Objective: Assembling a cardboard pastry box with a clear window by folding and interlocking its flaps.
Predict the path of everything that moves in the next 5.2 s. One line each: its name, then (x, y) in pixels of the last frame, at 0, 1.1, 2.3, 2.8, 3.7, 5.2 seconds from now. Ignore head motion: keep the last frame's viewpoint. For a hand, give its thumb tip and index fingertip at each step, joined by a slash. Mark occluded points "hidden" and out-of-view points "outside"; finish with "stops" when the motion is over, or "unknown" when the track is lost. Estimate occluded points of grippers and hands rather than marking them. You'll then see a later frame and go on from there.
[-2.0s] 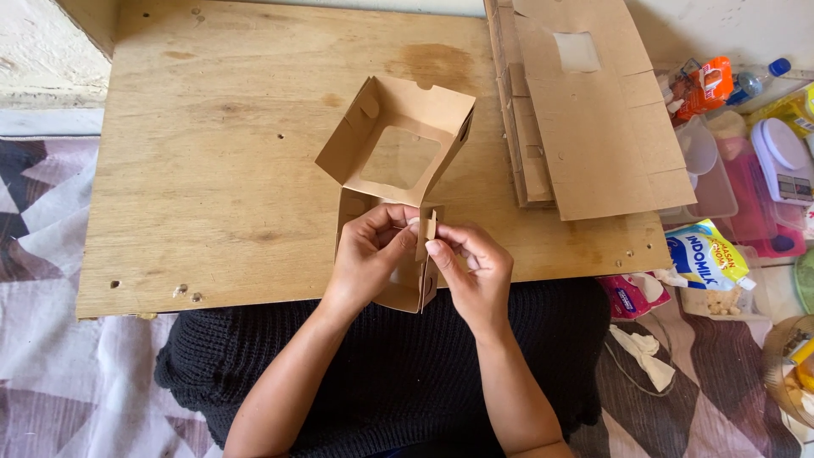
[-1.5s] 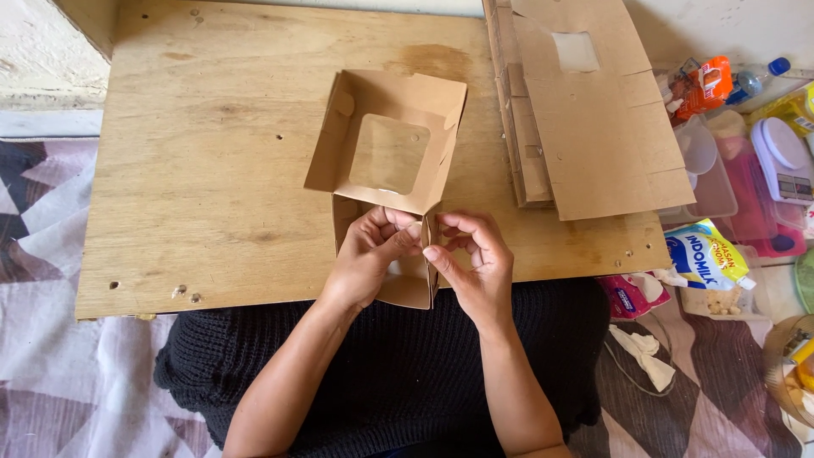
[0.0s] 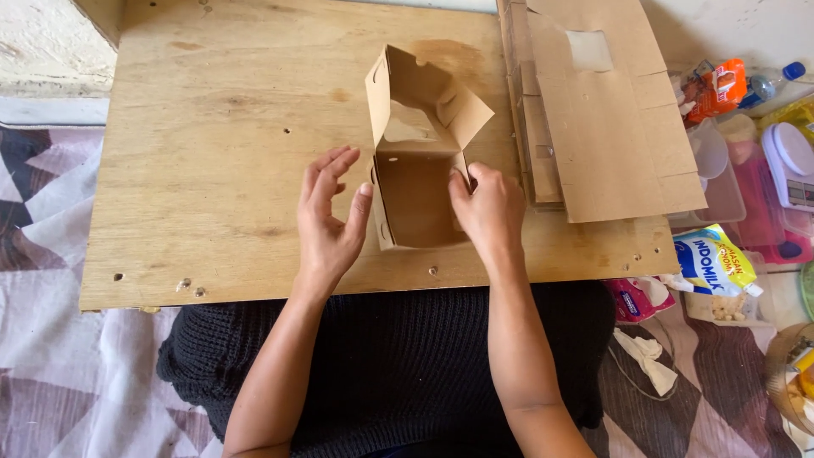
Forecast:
brown cardboard pastry box with window: (422, 153) (433, 114) (396, 157) (387, 171) (395, 172) (431, 164)
left hand: (367, 182)/(358, 150) (400, 100)/(381, 78) (340, 134)/(355, 96) (339, 139)/(361, 112) (362, 159)/(362, 127) (415, 160)/(405, 126)
right hand: (452, 175)/(465, 198) (495, 105)/(472, 110) (454, 170)/(439, 127) (449, 179)/(436, 140) (427, 171)/(434, 141) (439, 152)/(459, 111)

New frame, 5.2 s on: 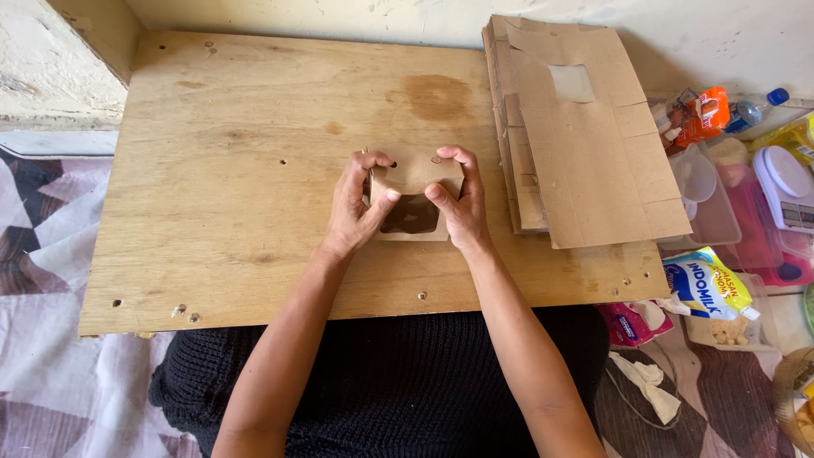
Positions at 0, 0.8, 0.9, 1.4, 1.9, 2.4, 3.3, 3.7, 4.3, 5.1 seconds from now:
brown cardboard pastry box with window: (415, 193) (409, 198) (410, 198) (403, 197) (421, 147) (409, 147) (401, 168) (382, 193) (401, 162) (315, 131)
left hand: (399, 190)/(390, 158) (384, 172)/(384, 162) (394, 177)/(382, 162) (362, 150)/(368, 141) (407, 180)/(379, 125) (406, 180)/(361, 120) (357, 169)/(349, 118) (340, 160)/(359, 151) (371, 178)/(347, 135) (292, 160)/(272, 135)
right hand: (421, 182)/(440, 144) (425, 173)/(437, 153) (422, 175)/(435, 154) (433, 173)/(443, 135) (459, 158)/(461, 139) (418, 176)/(453, 134) (427, 178)/(439, 139) (437, 201)/(422, 148) (439, 179)/(447, 149) (343, 180)/(364, 138)

